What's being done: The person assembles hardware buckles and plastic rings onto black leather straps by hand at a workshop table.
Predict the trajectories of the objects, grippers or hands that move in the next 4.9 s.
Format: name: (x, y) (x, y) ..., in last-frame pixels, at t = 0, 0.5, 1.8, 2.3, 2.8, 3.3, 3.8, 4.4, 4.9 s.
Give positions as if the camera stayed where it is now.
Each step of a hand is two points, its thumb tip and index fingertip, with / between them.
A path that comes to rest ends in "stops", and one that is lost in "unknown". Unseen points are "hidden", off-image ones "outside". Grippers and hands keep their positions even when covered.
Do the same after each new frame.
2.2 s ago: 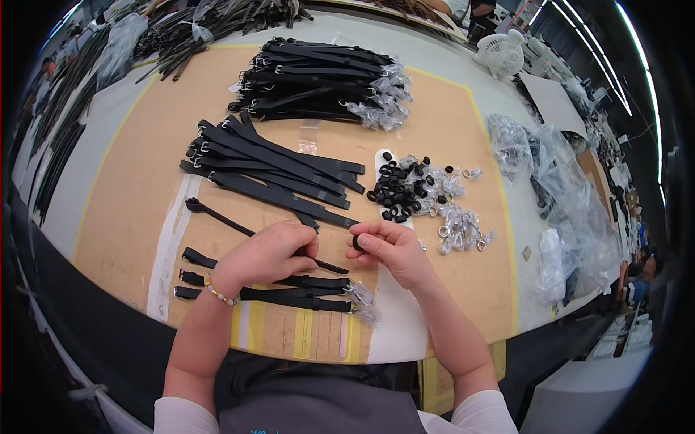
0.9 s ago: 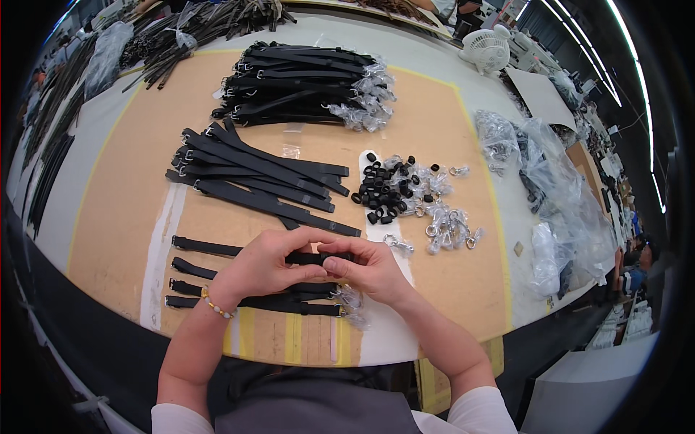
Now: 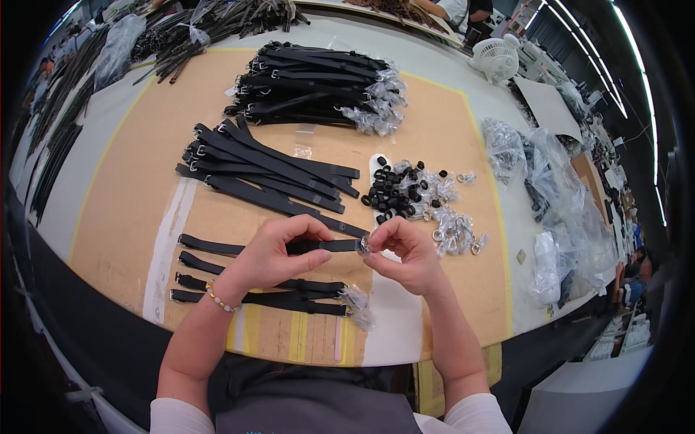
black leather strap with buckle: (271, 250) (273, 254) (266, 270) (266, 270) (266, 271) (273, 263) (271, 273) (274, 268) (274, 268)
black leather strap with buckle: (271, 201) (271, 201) (271, 201) (271, 201) (271, 201) (271, 201) (271, 201) (270, 226) (277, 247)
plastic-wrapped metal snap hook: (366, 246) (353, 252) (348, 274) (347, 274) (348, 275) (349, 282) (352, 283) (362, 287) (370, 290)
left hand: (326, 258)/(326, 242) (331, 265)/(329, 249) (333, 284)/(330, 266) (332, 284)/(331, 268) (330, 285)/(334, 269) (317, 288)/(334, 267) (339, 290)/(329, 290) (324, 257)/(325, 248) (326, 257)/(329, 246)
right hand: (367, 259)/(374, 242) (355, 270)/(371, 257) (341, 277)/(341, 277) (339, 276)/(341, 279) (337, 277)/(338, 278) (336, 285)/(339, 281) (344, 291)/(344, 293) (344, 263)/(352, 257) (379, 224)/(386, 218)

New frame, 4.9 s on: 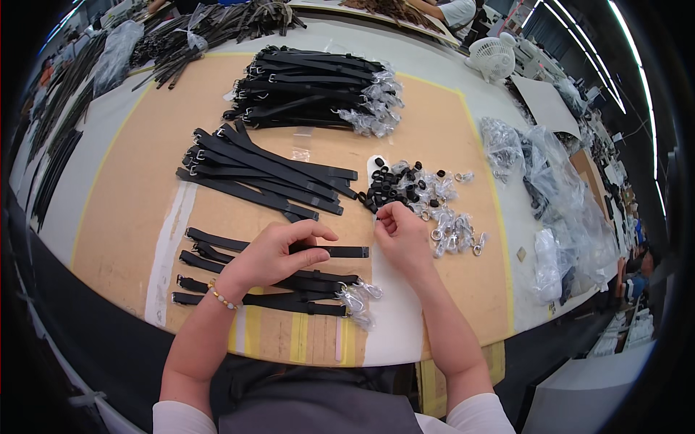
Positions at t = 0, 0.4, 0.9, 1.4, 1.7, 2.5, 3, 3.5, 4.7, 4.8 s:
black keeper ring: hidden (393, 223) (386, 228) (385, 230) (371, 232) (362, 231) (351, 250) (322, 257) hidden hidden
left hand: (325, 258)/(328, 247) (326, 257)/(325, 240) (324, 250)/(320, 236) (323, 250)/(320, 235) (323, 243)/(320, 227) (326, 247)/(324, 231) (329, 262)/(337, 238) (329, 266)/(329, 251) (330, 268)/(330, 252) (331, 272)/(331, 256)
right hand: (378, 225)/(384, 218) (386, 224)/(392, 217) (375, 229)/(382, 222) (375, 231)/(379, 225) (378, 230)/(370, 218) (369, 235)/(370, 224) (348, 261)/(342, 239) (419, 220)/(423, 220) (358, 268)/(367, 251) (362, 263)/(359, 247)

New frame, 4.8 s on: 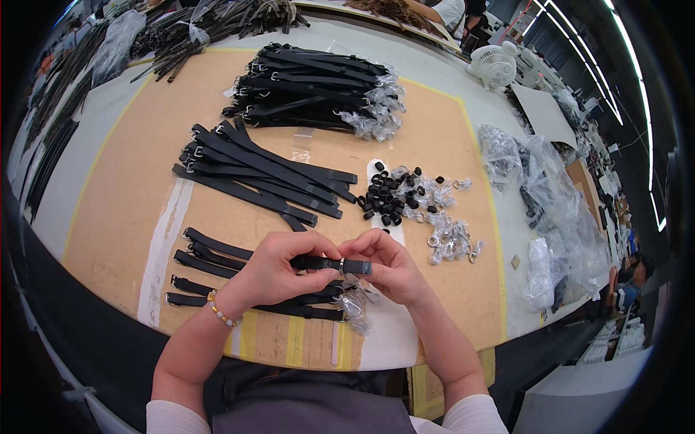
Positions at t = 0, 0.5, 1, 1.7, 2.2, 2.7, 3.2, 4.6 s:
black leather strap with buckle: (244, 193) (244, 193) (244, 193) (244, 193) (244, 193) (244, 193) (244, 193) (272, 243)
black keeper ring: hidden (383, 232) (383, 232) (383, 232) (383, 232) (383, 232) (384, 236) (354, 253)
plastic-wrapped metal snap hook: (342, 266) (345, 280) (346, 283) (346, 282) (351, 282) (351, 286) (356, 285) hidden
left hand: (330, 277)/(331, 260) (334, 288)/(339, 276) (333, 292)/(332, 272) (329, 289)/(329, 275) (325, 293)/(339, 270) (328, 298)/(333, 279) (309, 276)/(310, 268) (328, 262)/(331, 242)
right hand: (362, 269)/(359, 252) (356, 284)/(344, 270) (339, 281)/(337, 282) (339, 282)/(340, 285) (334, 285)/(339, 285) (332, 290)/(337, 301) (364, 239)/(374, 240) (350, 265)/(359, 238)

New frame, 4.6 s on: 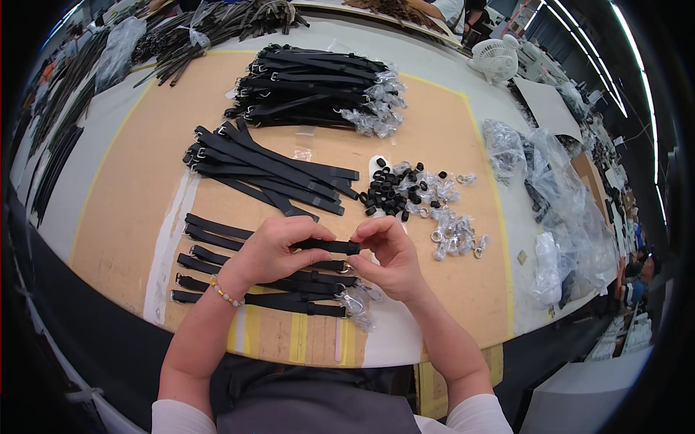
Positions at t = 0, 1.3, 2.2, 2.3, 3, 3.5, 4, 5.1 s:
black leather strap with buckle: (271, 240) (268, 243) (278, 253) (276, 252) (269, 256) stops
black keeper ring: (353, 248) (308, 244) hidden hidden hidden hidden hidden hidden
plastic-wrapped metal snap hook: hidden (397, 227) (348, 261) (347, 263) (348, 270) (347, 267) (348, 268) (347, 277)
left hand: (328, 258)/(331, 238) (323, 256)/(325, 241) (334, 272)/(334, 256) (333, 273)/(332, 258) (337, 285)/(337, 271) (330, 281)/(329, 262) stops
right hand: (350, 261)/(359, 233) (400, 242)/(401, 233) (363, 254)/(356, 245) (365, 261)/(357, 250) (339, 278)/(337, 273) (342, 271)/(343, 273) (342, 272)/(345, 274) (333, 283)/(340, 284)

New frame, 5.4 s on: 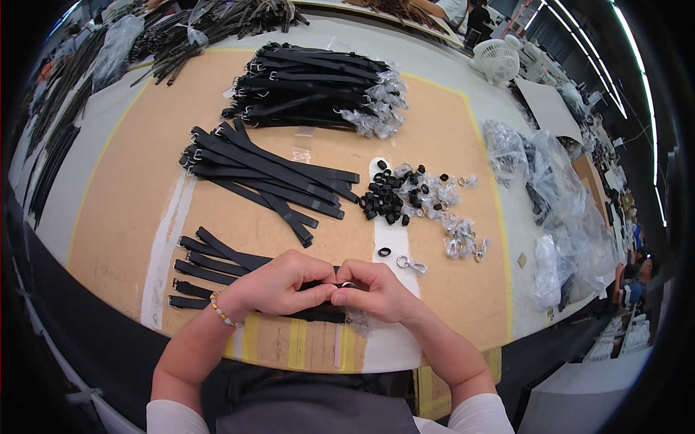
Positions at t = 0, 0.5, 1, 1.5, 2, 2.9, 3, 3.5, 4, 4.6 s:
black leather strap with buckle: hidden hidden (284, 167) (280, 164) (281, 166) (188, 190) (240, 227) (277, 238) (269, 246) (271, 242)
black keeper ring: (384, 252) (384, 252) (386, 253) (376, 236) (383, 234) hidden hidden hidden (355, 244) (356, 242)
plastic-wrapped metal snap hook: (346, 285) (354, 278) (361, 269) (361, 269) (361, 269) hidden hidden hidden hidden hidden
left hand: (333, 294)/(323, 294) (305, 239)/(307, 236) (293, 201)/(295, 193) (315, 183)/(313, 173) (314, 187)/(314, 175) (248, 174)/(252, 162) (279, 231)/(282, 217) (319, 248)/(317, 230) (316, 254)/(317, 238) (313, 251)/(314, 235)
right hand: (331, 294)/(334, 292) (326, 301)/(335, 292) (372, 253)/(377, 248) (373, 247)/(373, 226) (376, 242)/(377, 221) (331, 276)/(327, 268) (326, 280)/(324, 273) (323, 281)/(319, 273) (363, 243)/(356, 228) (355, 257)/(356, 228)

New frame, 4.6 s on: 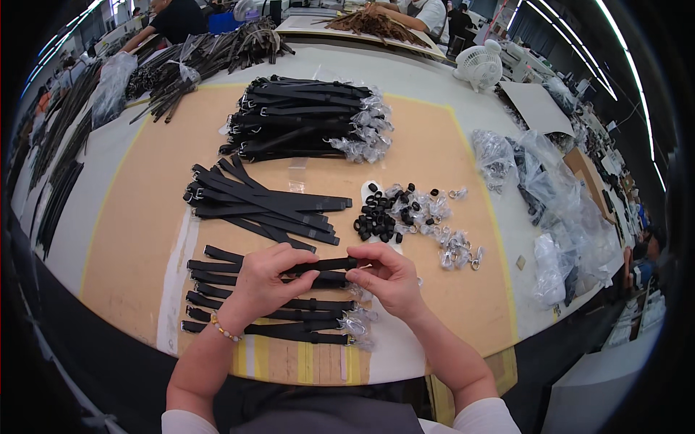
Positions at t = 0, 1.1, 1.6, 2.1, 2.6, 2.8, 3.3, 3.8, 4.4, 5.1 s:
black leather strap with buckle: (274, 268) (271, 266) (274, 281) (277, 276) (272, 273) (271, 270) (273, 274) (275, 270) (271, 294) (265, 300)
black keeper ring: (351, 263) (366, 254) (331, 280) hidden hidden hidden hidden hidden hidden hidden
plastic-wrapped metal snap hook: (412, 282) (412, 282) (412, 282) (405, 277) (352, 276) (352, 276) (349, 280) (338, 290) (337, 301) (338, 305)
left hand: (312, 274)/(312, 259) (310, 272)/(308, 259) (319, 287)/(321, 272) (328, 293)/(331, 269) (325, 290)/(325, 273) (323, 285)/(323, 270) (326, 290)/(325, 274) (328, 300)/(329, 283) (333, 310)/(335, 301) (329, 315)/(328, 300)
right hand: (351, 277)/(351, 250) (377, 249)/(363, 240) (342, 279)/(333, 265) (405, 286)/(409, 271) (358, 286)/(362, 271) (359, 281)/(363, 270) (361, 276)/(362, 270) (355, 284)/(349, 276) (351, 299)/(343, 291) (339, 304)/(341, 307)

